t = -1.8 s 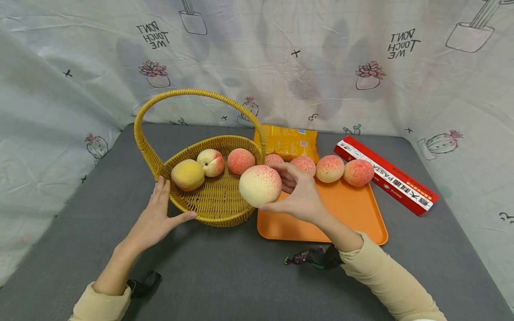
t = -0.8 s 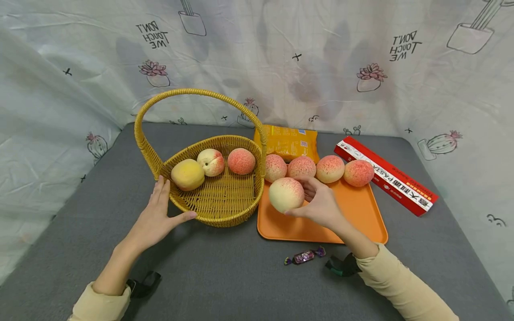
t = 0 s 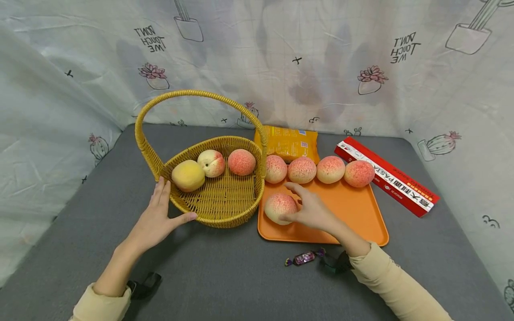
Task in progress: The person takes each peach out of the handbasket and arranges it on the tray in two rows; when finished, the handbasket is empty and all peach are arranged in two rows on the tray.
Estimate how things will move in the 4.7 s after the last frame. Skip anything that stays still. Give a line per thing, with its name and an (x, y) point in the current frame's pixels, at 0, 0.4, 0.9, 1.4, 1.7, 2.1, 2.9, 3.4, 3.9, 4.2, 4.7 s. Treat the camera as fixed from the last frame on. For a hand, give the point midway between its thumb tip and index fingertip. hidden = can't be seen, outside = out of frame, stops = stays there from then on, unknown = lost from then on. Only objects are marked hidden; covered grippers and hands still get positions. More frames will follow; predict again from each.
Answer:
pink-red speckled peach: (242, 162) (242, 162) (242, 162) (242, 162) (242, 162) (234, 164) (228, 183) (233, 181) (258, 183) (273, 184) (291, 186)
right hand: (280, 202) (275, 205) (274, 194) (233, 194) (218, 182) (229, 165) (225, 182) (229, 179) (260, 177) (278, 176) (294, 176)

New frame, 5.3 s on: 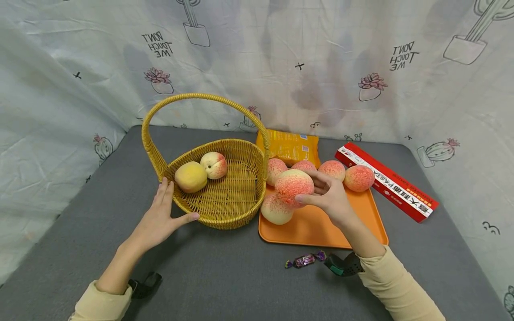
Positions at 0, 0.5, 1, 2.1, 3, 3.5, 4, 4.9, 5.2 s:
pink-red speckled peach: (294, 188) (296, 188) (295, 192) (295, 186) (315, 197) (309, 204) stops
right hand: (295, 184) (299, 183) (297, 187) (296, 184) (313, 196) (307, 204) (308, 202) (212, 181) (204, 163)

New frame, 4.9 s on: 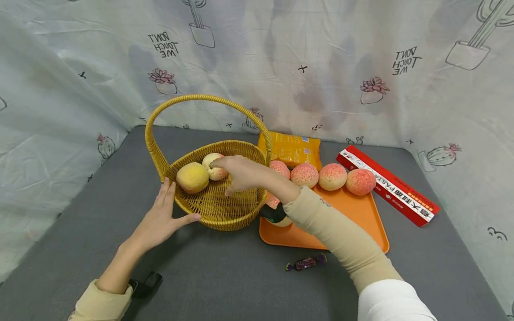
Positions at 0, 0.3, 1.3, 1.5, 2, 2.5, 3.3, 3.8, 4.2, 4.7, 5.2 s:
pale cream peach with red blush: (214, 166) (214, 166) (221, 177) (219, 171) (218, 179) (279, 187) (348, 198) (345, 214) (343, 219) (339, 217) (341, 222)
right hand: (214, 181) (206, 163) (214, 172) (216, 171) (219, 174) (282, 183) (352, 196) (346, 213) (340, 217) (336, 218) (291, 194)

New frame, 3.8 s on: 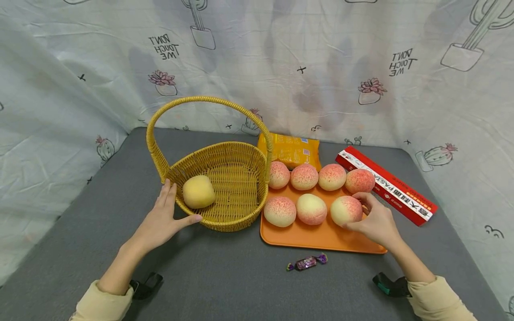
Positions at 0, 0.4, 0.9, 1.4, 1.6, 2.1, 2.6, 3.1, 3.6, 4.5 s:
yellow peach: (198, 192) (198, 192) (198, 192) (198, 192) (198, 192) (198, 192) (202, 193) (212, 176) (240, 185) (355, 191)
right hand: (346, 211) (341, 216) (337, 217) (293, 192) (245, 196) (187, 183) (192, 194) (208, 176) (238, 186) (358, 192)

